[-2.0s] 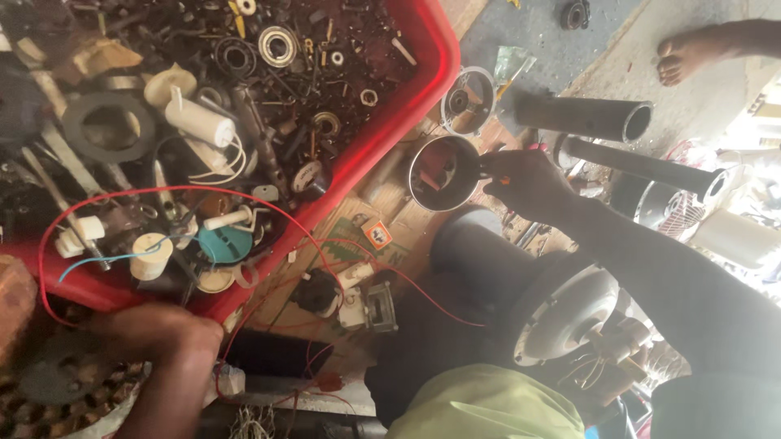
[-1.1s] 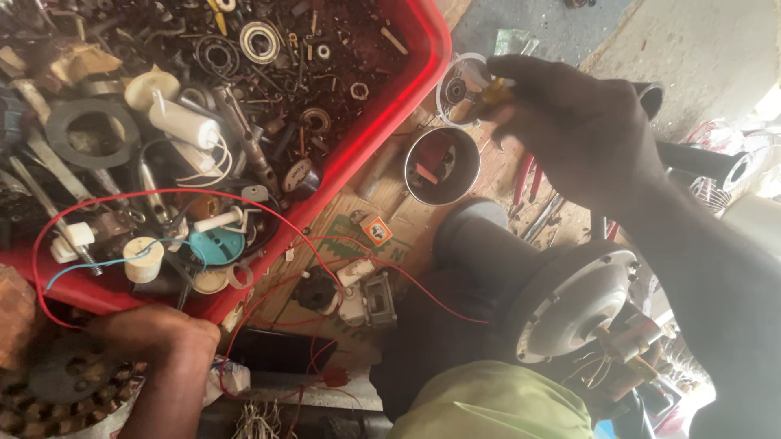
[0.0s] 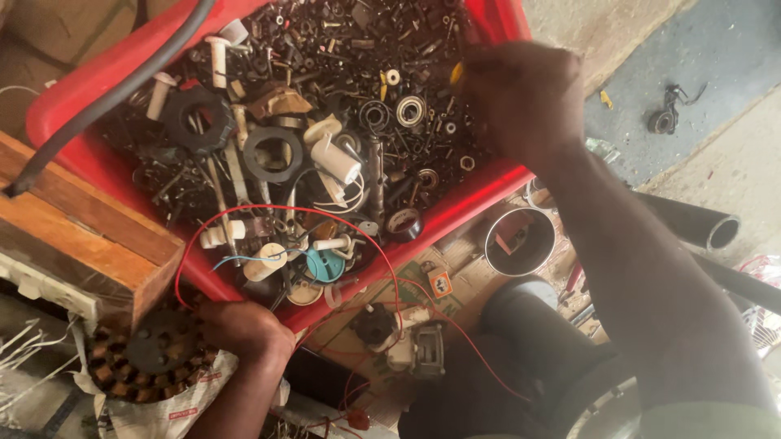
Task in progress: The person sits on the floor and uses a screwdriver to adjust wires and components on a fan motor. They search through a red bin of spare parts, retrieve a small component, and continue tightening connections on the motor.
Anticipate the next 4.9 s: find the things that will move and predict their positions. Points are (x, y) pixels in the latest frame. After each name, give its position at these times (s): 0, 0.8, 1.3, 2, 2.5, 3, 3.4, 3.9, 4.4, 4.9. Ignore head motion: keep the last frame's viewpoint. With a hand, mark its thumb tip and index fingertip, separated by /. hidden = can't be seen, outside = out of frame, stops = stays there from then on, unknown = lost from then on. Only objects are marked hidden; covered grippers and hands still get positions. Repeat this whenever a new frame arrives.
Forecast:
yellow-handled screwdriver: (459, 74) (425, 54) (399, 26) (402, 41) (380, 39) outside (391, 22) (389, 4) (483, 86) (568, 160)
left hand: (188, 293)/(209, 275) (202, 293)/(226, 278) (205, 292)/(241, 287) (214, 296)/(257, 294) (220, 298)/(264, 299) (223, 296)/(266, 298) (227, 297)/(267, 298) (225, 293)/(267, 299) (195, 304)/(219, 298) (190, 288)/(205, 288)
right hand: (468, 88)/(464, 76) (429, 69)/(428, 50) (409, 29)/(411, 14) (375, 44)/(392, 12) (350, 52)/(355, 35) (384, 11)/outside (350, 36)/(361, 25) (363, 14)/(369, 8) (556, 223)/(549, 200) (553, 228)/(552, 215)

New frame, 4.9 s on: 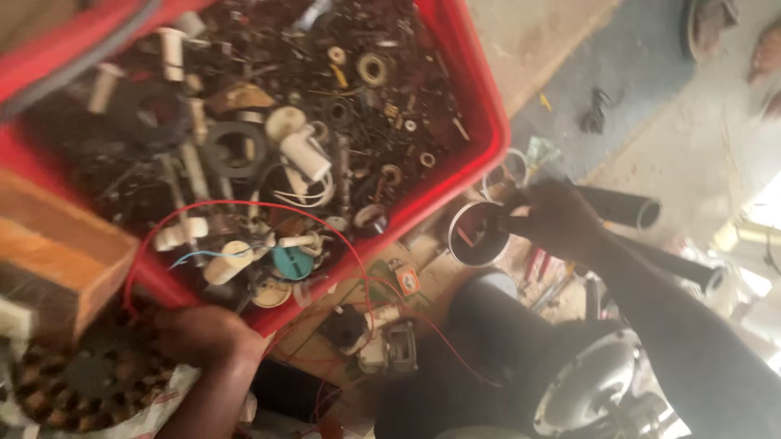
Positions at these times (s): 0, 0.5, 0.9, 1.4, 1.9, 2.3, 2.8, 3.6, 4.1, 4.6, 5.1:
yellow-handled screwdriver: (515, 159) (584, 218) (666, 249) (740, 263) (665, 326) (629, 342) (562, 316) (545, 311) (552, 293) (561, 311) (520, 324)
round ceiling fan motor with capacitor and wires: (588, 384) (588, 384) (588, 384) (588, 384) (588, 384) (588, 384) (592, 379) (565, 349) (528, 324) (556, 349) (560, 350)
left hand: (138, 307)/(154, 308) (139, 303)/(177, 300) (125, 287)/(135, 282) (83, 277)/(128, 275) (286, 276)/(273, 261) (446, 314)/(435, 290) (543, 378)/(556, 351) (524, 351)/(562, 314) (521, 328)/(553, 283) (526, 341)/(567, 306) (517, 344)/(568, 315)
right hand: (506, 224)/(504, 213) (546, 226)/(528, 213) (650, 225)/(628, 212) (684, 251)/(677, 248) (639, 321)/(645, 305) (627, 326)/(628, 318) (549, 318)/(547, 305) (522, 324)/(526, 292) (526, 300)/(525, 281) (553, 313)/(551, 295) (525, 334)/(523, 321)

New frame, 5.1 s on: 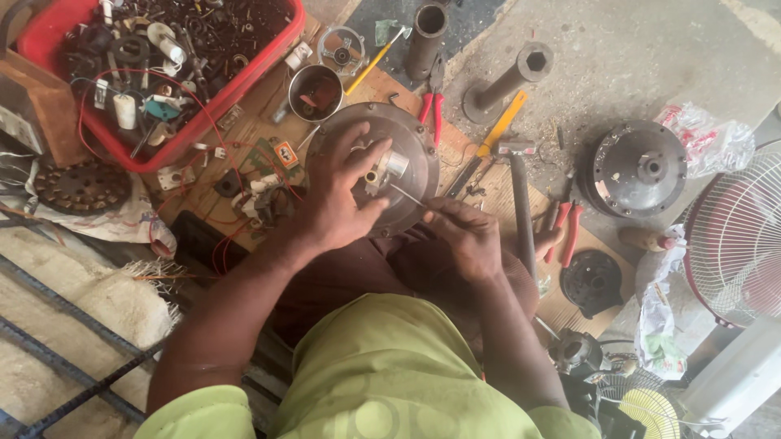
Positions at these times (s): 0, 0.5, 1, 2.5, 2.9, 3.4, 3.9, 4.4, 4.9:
yellow-handled screwdriver: (426, 209) (427, 205) (428, 211) (427, 198) (422, 198) (427, 200) (426, 194) (434, 191) (419, 178)
left hand: (382, 199)/(388, 142) (387, 185)/(389, 142) (386, 189)/(392, 143) (390, 174)/(378, 147) (390, 161)/(377, 141) (393, 155)/(371, 154) (391, 144)/(373, 136) (395, 143)/(369, 139) (392, 134)/(368, 128)
right hand: (432, 218)/(430, 207) (431, 209)/(427, 200) (433, 201)/(421, 207) (429, 203)/(422, 187) (419, 207)/(417, 184) (432, 181)/(418, 180) (434, 177)/(421, 176) (428, 176)/(421, 182) (421, 172)/(418, 169)

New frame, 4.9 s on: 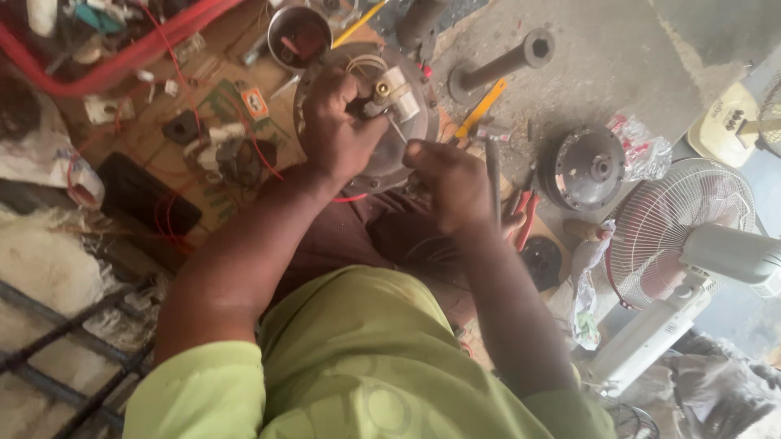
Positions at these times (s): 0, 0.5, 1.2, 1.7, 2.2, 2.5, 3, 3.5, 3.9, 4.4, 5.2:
yellow-handled screwdriver: (409, 148) (409, 148) (411, 155) (412, 148) (406, 142) (407, 160) (404, 139) (403, 155) (416, 137) (419, 138) (385, 180)
left hand: (393, 95)/(372, 84) (390, 98)/(370, 88) (395, 104)/(369, 97) (393, 97)/(370, 87) (394, 97)/(370, 87) (390, 100)/(371, 88) (399, 91)/(379, 79) (395, 109)/(378, 91) (411, 92)/(388, 60) (399, 86)/(383, 62) (370, 136)/(360, 111)
right hand: (412, 142)/(409, 138) (404, 150)/(411, 137) (407, 139)/(400, 138) (410, 147)/(413, 146) (400, 155)/(403, 138) (417, 150)/(412, 157) (403, 157)/(406, 134) (411, 153)/(397, 158) (416, 142)/(415, 124) (415, 143)/(421, 131) (385, 187)/(378, 175)

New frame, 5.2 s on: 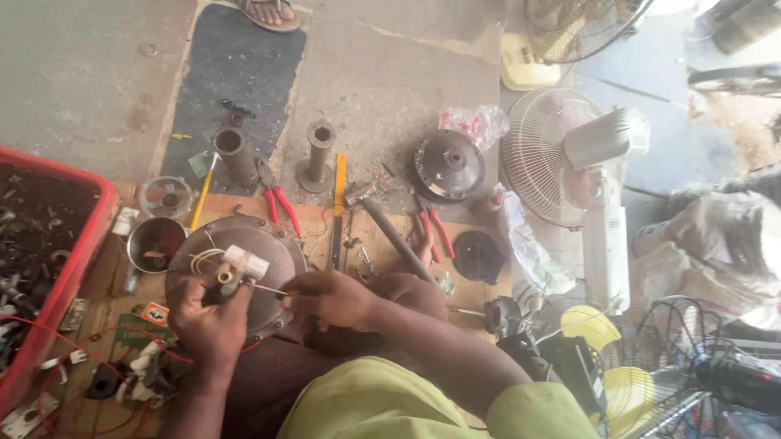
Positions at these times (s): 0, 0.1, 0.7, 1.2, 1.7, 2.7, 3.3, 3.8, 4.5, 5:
yellow-handled screwdriver: (289, 294) (303, 294) (362, 279) (393, 274) (317, 269) (306, 267) (341, 266) (316, 267) (347, 266) (332, 274)
round ceiling fan motor with capacitor and wires: (237, 276) (237, 279) (224, 290) (237, 280) (248, 277) (242, 275) stops
left hand: (248, 275)/(224, 266) (250, 286)/(225, 275) (189, 302)/(195, 287) (211, 287)/(218, 267) (254, 284)/(256, 269) (253, 261)/(248, 265) (242, 264)/(218, 247) (268, 297)/(273, 294) (273, 329)/(271, 310) (279, 303)/(276, 293)
right hand: (289, 301)/(284, 293) (310, 300)/(303, 293) (360, 285)/(354, 276) (378, 275)/(378, 273) (286, 278)/(285, 277) (290, 274)/(301, 270) (314, 273)/(308, 268) (290, 273)/(289, 266) (316, 268)/(316, 265) (304, 288)/(303, 281)

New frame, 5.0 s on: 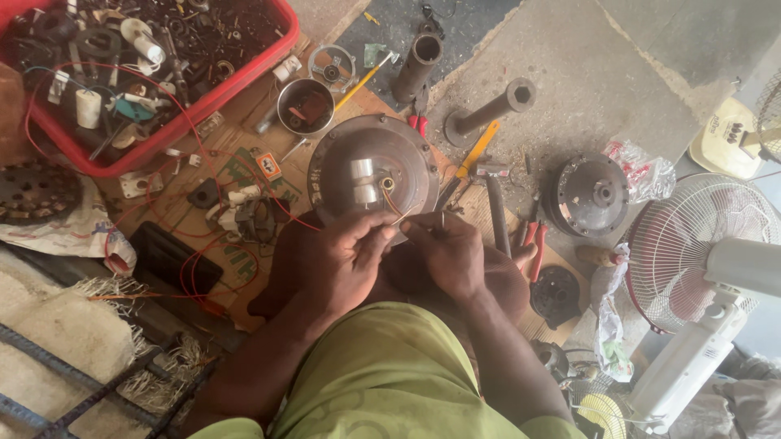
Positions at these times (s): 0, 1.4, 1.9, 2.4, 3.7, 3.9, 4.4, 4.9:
yellow-handled screwdriver: (441, 232) (457, 233) (432, 261) (385, 232) (392, 252) (382, 255) (392, 249) (401, 254)
left hand: (393, 230)/(395, 219) (396, 228)/(390, 225) (389, 224)/(374, 216) (365, 233)/(349, 217) (353, 223)/(337, 208) (354, 222)/(336, 209) (349, 227)/(357, 206) (363, 227)/(374, 215)
right hand: (409, 228)/(411, 220) (403, 234)/(422, 221) (404, 247)/(407, 232) (376, 248)/(375, 234) (379, 241)/(384, 227) (366, 230)/(364, 234) (375, 242)/(381, 224) (383, 246)/(384, 227)

